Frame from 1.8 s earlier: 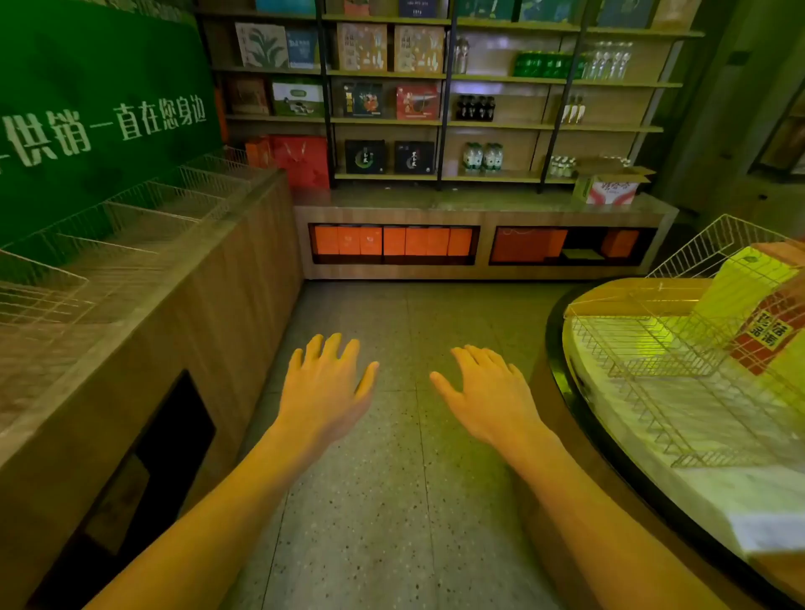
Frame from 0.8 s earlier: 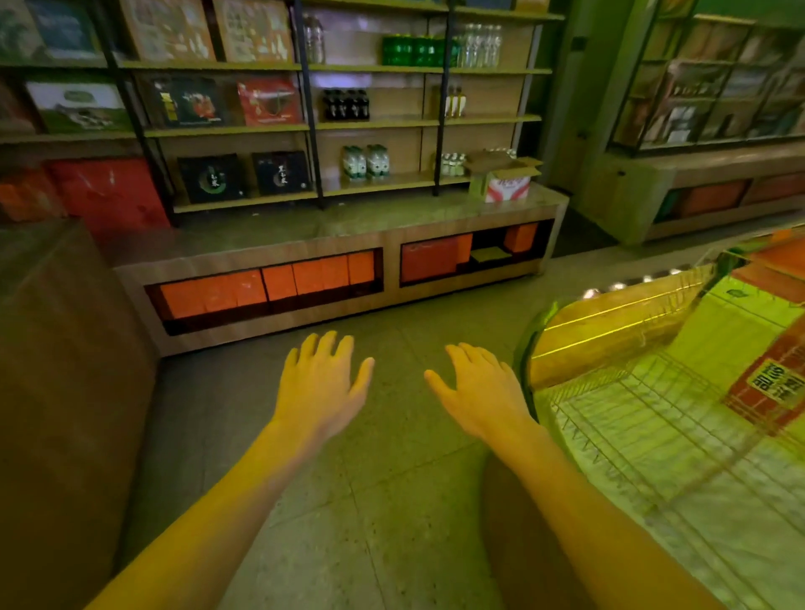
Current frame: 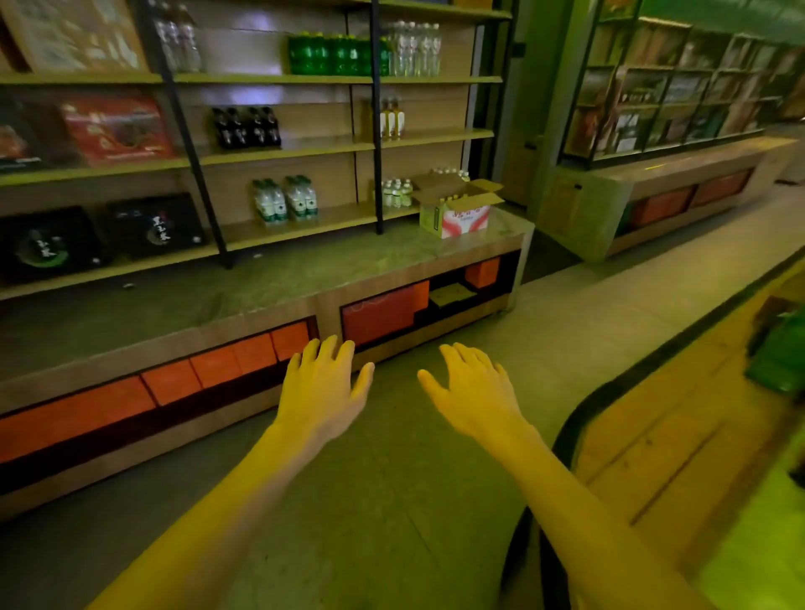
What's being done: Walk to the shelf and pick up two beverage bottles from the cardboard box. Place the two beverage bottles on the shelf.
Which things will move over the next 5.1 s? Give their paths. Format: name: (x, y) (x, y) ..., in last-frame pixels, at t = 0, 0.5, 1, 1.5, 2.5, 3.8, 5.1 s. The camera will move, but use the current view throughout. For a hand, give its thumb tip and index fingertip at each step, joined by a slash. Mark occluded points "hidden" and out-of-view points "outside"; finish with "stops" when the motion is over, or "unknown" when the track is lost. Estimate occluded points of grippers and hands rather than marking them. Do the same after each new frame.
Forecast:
Nescafe coffee bottle: hidden hidden hidden hidden (459, 184) (450, 202) (441, 114)
Nescafe coffee bottle: hidden hidden hidden hidden (466, 181) (460, 200) (448, 114)
left hand: (370, 365)/(350, 345) (412, 238)/(402, 234) (439, 202)/(432, 203) (457, 176)/(452, 175) (454, 172)/(446, 179) (453, 204)/(449, 205) (440, 119)/(437, 116)
right hand: (422, 369)/(444, 341) (440, 240)/(457, 234) (458, 202)/(469, 201) (470, 178)/(478, 177) (465, 171)/(465, 173) (456, 201)/(457, 205) (444, 117)/(441, 117)

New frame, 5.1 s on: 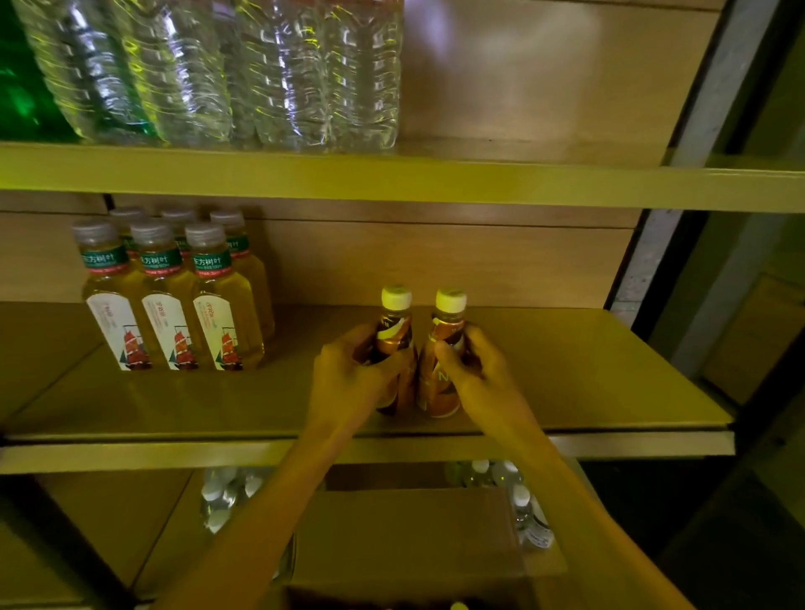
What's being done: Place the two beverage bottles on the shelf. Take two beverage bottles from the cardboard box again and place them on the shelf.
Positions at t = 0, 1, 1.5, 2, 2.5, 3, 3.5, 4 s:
Nescafe coffee bottle: (394, 352) (396, 342) (388, 301) (390, 273) stops
Nescafe coffee bottle: (443, 355) (444, 350) (428, 303) (422, 275) stops
left hand: (408, 355)/(402, 332) (419, 399)/(400, 351) (406, 345)/(390, 326) (408, 308)/(389, 293) (401, 311)/(372, 307) (394, 465)/(368, 427) outside outside
right hand: (436, 345)/(433, 334) (420, 395)/(453, 351) (411, 339)/(428, 311) (408, 307)/(424, 285) (420, 318)/(441, 295) (444, 456)/(464, 408) outside outside

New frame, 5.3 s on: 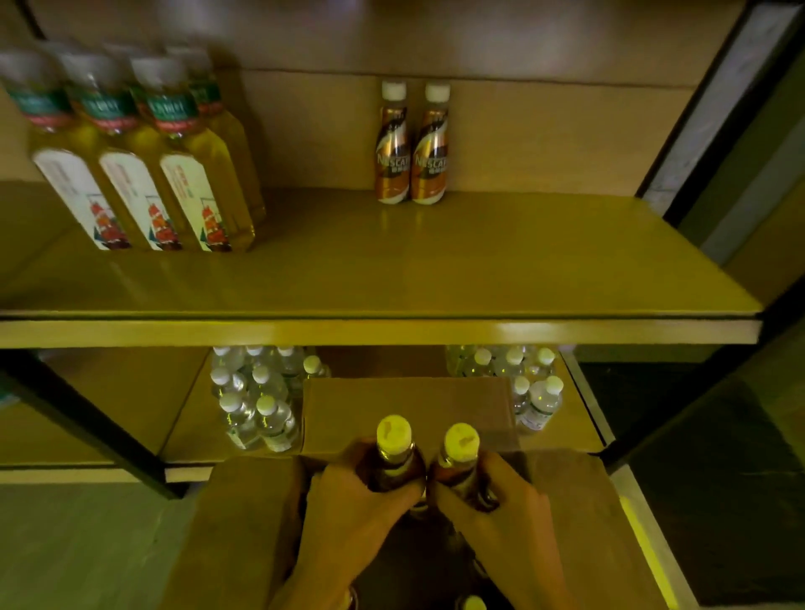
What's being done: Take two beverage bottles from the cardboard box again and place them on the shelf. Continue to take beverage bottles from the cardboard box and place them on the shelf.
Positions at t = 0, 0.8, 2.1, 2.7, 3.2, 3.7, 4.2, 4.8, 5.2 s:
Nescafe coffee bottle: (398, 469) (401, 209) (397, 201) (395, 164) (393, 176) stops
Nescafe coffee bottle: (455, 474) (460, 217) (445, 209) (437, 171) (435, 164) stops
left hand: (426, 483)/(407, 453) (416, 232)/(397, 201) (411, 248)/(400, 230) (409, 211)/(392, 191) (405, 225)/(377, 223) (410, 353)/(383, 314) (402, 499)/(383, 468) (398, 513)/(376, 507) (417, 500)/(393, 488)
right hand: (429, 497)/(450, 465) (443, 220)/(448, 188) (428, 243)/(448, 218) (422, 205)/(438, 182) (439, 217)/(460, 199) (457, 345)/(479, 307) (450, 500)/(466, 468) (458, 528)/(477, 514) (450, 548)/(462, 541)

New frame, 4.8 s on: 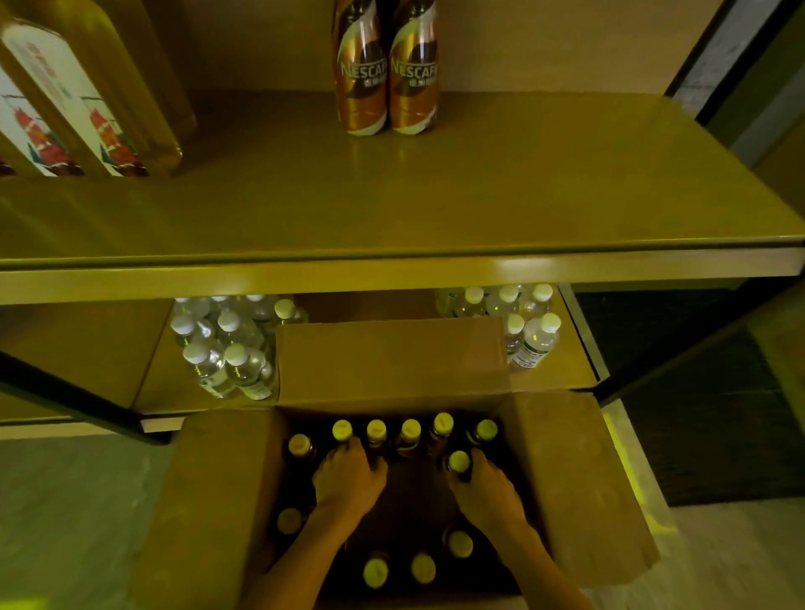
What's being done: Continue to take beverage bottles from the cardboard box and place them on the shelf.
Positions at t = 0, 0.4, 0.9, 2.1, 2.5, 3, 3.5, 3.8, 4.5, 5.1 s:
Nescafe coffee bottle: (376, 440) (378, 437) (377, 436) (357, 106) (355, 112) (364, 129) (357, 122) (361, 119) (360, 65) (361, 76)
Nescafe coffee bottle: (458, 470) (453, 471) (449, 470) (449, 105) (441, 97) (441, 123) (437, 122) (438, 122) (425, 75) (425, 73)
left hand: (384, 457)/(362, 451) (404, 442)/(380, 430) (400, 451)/(381, 430) (387, 134)/(365, 80) (395, 169)/(349, 94) (408, 201)/(356, 125) (402, 189)/(349, 131) (408, 180)/(345, 137) (403, 132)/(365, 112) (383, 151)/(349, 122)
right hand: (446, 469)/(465, 454) (438, 485)/(451, 476) (430, 473)/(442, 459) (432, 105)/(432, 78) (390, 156)/(442, 85) (417, 190)/(448, 112) (394, 193)/(448, 131) (417, 196)/(442, 137) (411, 131)/(428, 93) (430, 147)/(454, 110)

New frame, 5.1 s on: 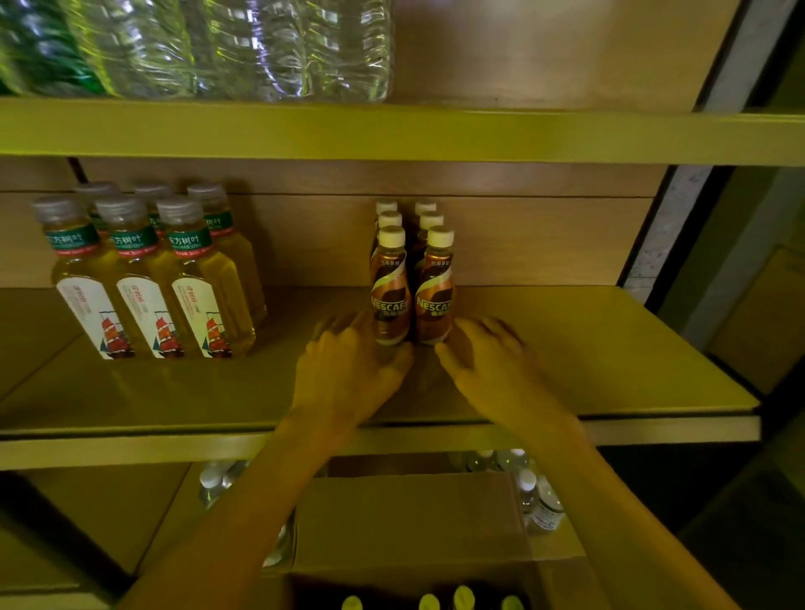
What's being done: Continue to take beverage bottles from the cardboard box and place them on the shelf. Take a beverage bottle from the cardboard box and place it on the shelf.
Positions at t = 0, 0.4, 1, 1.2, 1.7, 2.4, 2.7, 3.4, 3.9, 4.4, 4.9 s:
Nescafe coffee bottle: (429, 604) (429, 604) (429, 604) (429, 604) outside (428, 603) (413, 587) (403, 358) (395, 341) (396, 341) (397, 334)
Nescafe coffee bottle: (464, 600) (464, 600) (464, 600) (464, 600) outside outside (462, 593) (473, 369) (450, 340) (449, 338) (450, 331)
left hand: (409, 348)/(383, 326) (408, 477)/(380, 430) outside/(378, 594) outside outside outside outside/(427, 598) (434, 410)/(410, 364) (422, 373)/(395, 330) (420, 396)/(388, 337) (419, 386)/(392, 341)
right hand: (441, 343)/(456, 315) (449, 469)/(464, 431) outside/(467, 599) outside outside outside outside/(456, 581) (455, 403)/(469, 377) (432, 360)/(445, 336) (432, 389)/(467, 339) (426, 378)/(455, 342)

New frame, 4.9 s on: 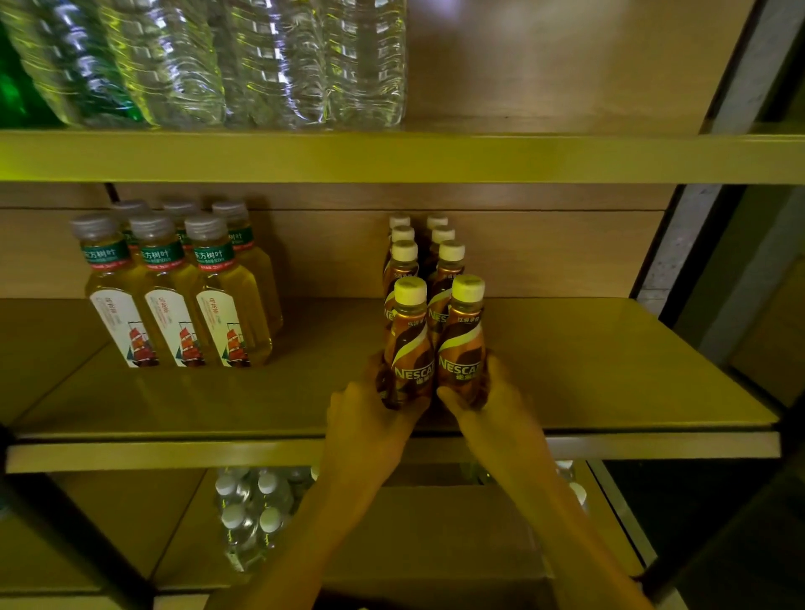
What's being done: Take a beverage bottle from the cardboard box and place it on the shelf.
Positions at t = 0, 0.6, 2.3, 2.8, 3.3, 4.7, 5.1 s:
Nescafe coffee bottle: (409, 346) (405, 323) (402, 315) stops
Nescafe coffee bottle: (462, 343) (455, 322) stops
Nescafe coffee bottle: outside outside outside outside outside (413, 368) (409, 360)
Nescafe coffee bottle: outside outside outside outside outside (477, 379) (464, 361)
left hand: (431, 398)/(405, 353) (423, 371)/(406, 342) outside outside outside (428, 386)/(413, 348) (422, 378)/(412, 350)
right hand: (438, 390)/(467, 354) (434, 366)/(460, 338) outside outside outside (462, 390)/(474, 363) (449, 369)/(457, 349)

